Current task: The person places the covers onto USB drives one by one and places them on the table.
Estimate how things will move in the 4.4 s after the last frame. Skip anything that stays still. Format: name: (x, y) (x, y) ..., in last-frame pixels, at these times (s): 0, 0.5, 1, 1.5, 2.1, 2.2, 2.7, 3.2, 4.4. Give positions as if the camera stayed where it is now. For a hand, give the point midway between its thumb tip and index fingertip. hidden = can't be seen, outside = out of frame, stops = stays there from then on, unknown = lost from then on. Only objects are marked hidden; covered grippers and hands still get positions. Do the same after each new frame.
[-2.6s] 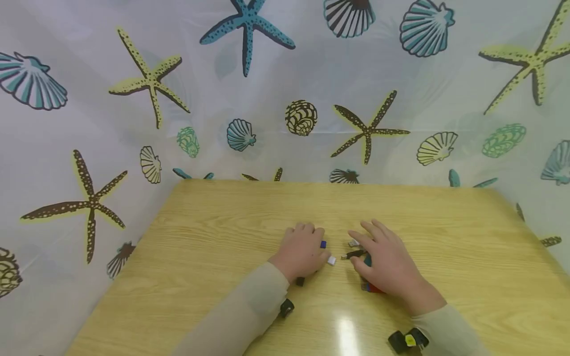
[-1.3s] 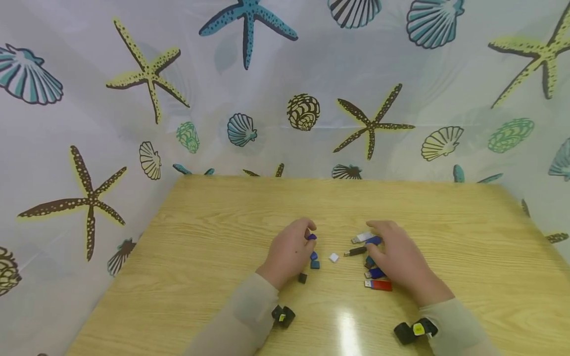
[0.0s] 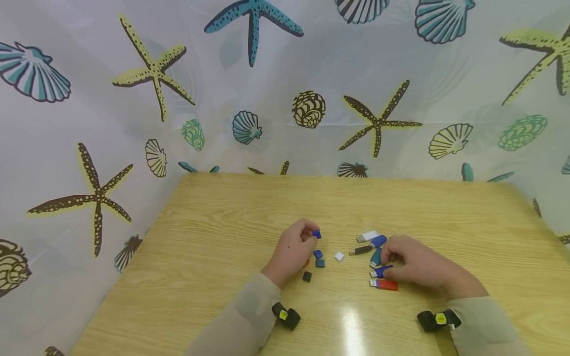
dark blue USB cap: (316, 234) (318, 235) (325, 237) (330, 241) (333, 244) (333, 244) (333, 244) (334, 247) (336, 249)
dark blue USB drive: (381, 271) (381, 256) (363, 240) (353, 240) (349, 247) stops
left hand: (318, 231) (319, 230) (326, 231) (331, 236) (334, 238) (334, 238) (335, 238) (335, 241) (338, 244)
right hand: (379, 264) (380, 256) (362, 237) (354, 237) (350, 241) (350, 241) (350, 243) stops

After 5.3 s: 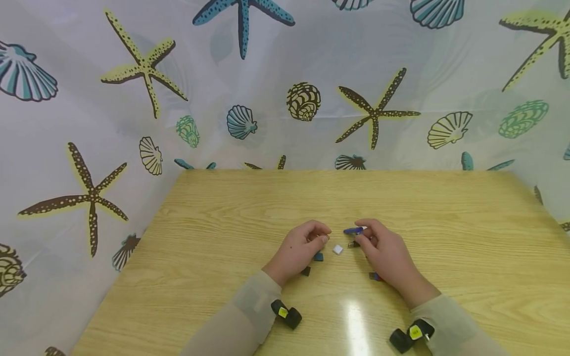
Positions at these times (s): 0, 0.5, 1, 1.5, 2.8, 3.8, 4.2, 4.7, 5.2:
rounded blue USB cap: hidden hidden (318, 249) (319, 249) (319, 233) (322, 233) stops
rounded blue USB drive: hidden hidden hidden hidden (375, 234) (376, 234) (378, 233) (364, 227) (352, 236)
left hand: (329, 231) (327, 233) (319, 237) (319, 240) (321, 228) (324, 229) (324, 230) stops
right hand: (354, 228) (356, 229) (357, 229) (358, 230) (378, 224) (373, 231) (374, 231) (362, 227) (351, 234)

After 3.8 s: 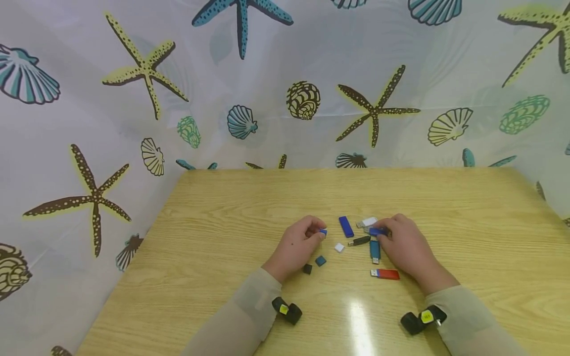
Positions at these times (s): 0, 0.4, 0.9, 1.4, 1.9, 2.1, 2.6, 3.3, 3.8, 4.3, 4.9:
rounded blue USB cap: (323, 231) (324, 231) (325, 233) (326, 232) (328, 233) (328, 234) (332, 237) (335, 243) (335, 245) (336, 242) (357, 233)
rounded blue USB drive: (377, 231) (379, 231) (364, 225) (353, 234) (350, 236) (345, 239) (343, 242) (344, 246) (344, 248) (343, 244) (364, 230)
left hand: (325, 227) (325, 228) (326, 229) (329, 230) (331, 231) (332, 232) (334, 235) (336, 241) (336, 243) (336, 239) (328, 229)
right hand: (374, 229) (375, 229) (362, 225) (351, 231) (348, 234) (344, 237) (342, 239) (341, 243) (341, 245) (340, 241) (362, 223)

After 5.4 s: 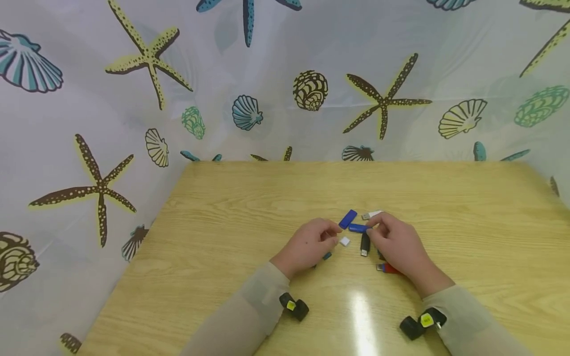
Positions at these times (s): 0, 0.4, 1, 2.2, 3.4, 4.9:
white USB cap: (345, 241) (346, 242) (335, 243) (333, 233) (334, 232) (343, 239)
white USB drive: (372, 215) (372, 215) (372, 215) (371, 220) (367, 224) (352, 242)
right hand: (366, 226) (370, 222) (367, 225) (370, 220) (361, 220) (349, 238)

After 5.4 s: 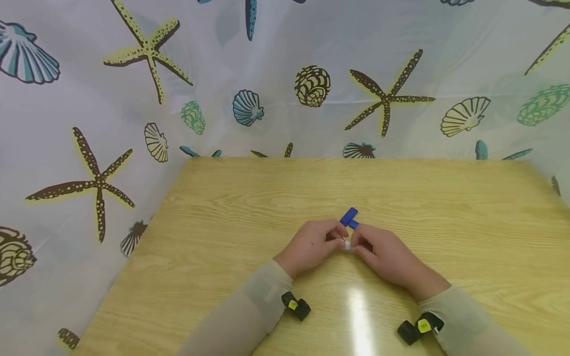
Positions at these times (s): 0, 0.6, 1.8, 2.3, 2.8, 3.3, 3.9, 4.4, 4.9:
white USB cap: (344, 242) hidden (327, 236) stops
red USB cap: hidden hidden (315, 250) (317, 247) (319, 244) (317, 229) (314, 227) (313, 224) (316, 223)
red USB drive: (390, 266) (390, 266) (390, 266) (390, 266) (390, 266) (390, 266) (391, 263) (392, 263) (385, 249)
left hand: (345, 237) (347, 234) (324, 227) (321, 241) (320, 244) (319, 230) (316, 224) stops
right hand: (350, 244) (348, 240) (360, 225) (367, 221) (373, 219) (384, 237) (378, 260) (380, 259) (372, 244)

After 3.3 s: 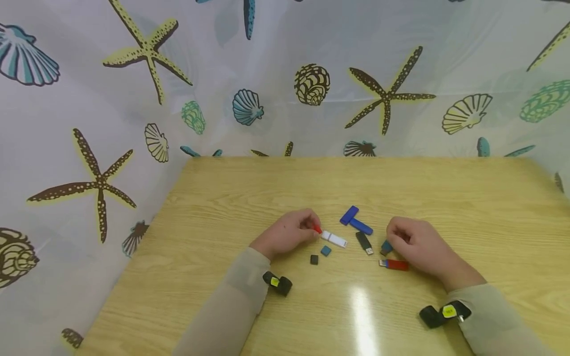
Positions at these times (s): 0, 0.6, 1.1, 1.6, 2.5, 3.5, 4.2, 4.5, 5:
red USB cap: (317, 228) (314, 226) (313, 223) (317, 222) (330, 229) (335, 232) (336, 240) (338, 238) (345, 228)
red USB drive: (395, 265) (391, 262) (392, 262) (385, 248) (349, 238) (346, 234) (347, 243) (349, 240) (355, 230)
left hand: (320, 229) (316, 223) (317, 223) (319, 222) (335, 231) (338, 233) (338, 240) (339, 237) (332, 228)
right hand: (384, 236) (379, 259) (381, 258) (373, 243) (344, 233) (347, 232) (344, 239) (344, 237) (355, 226)

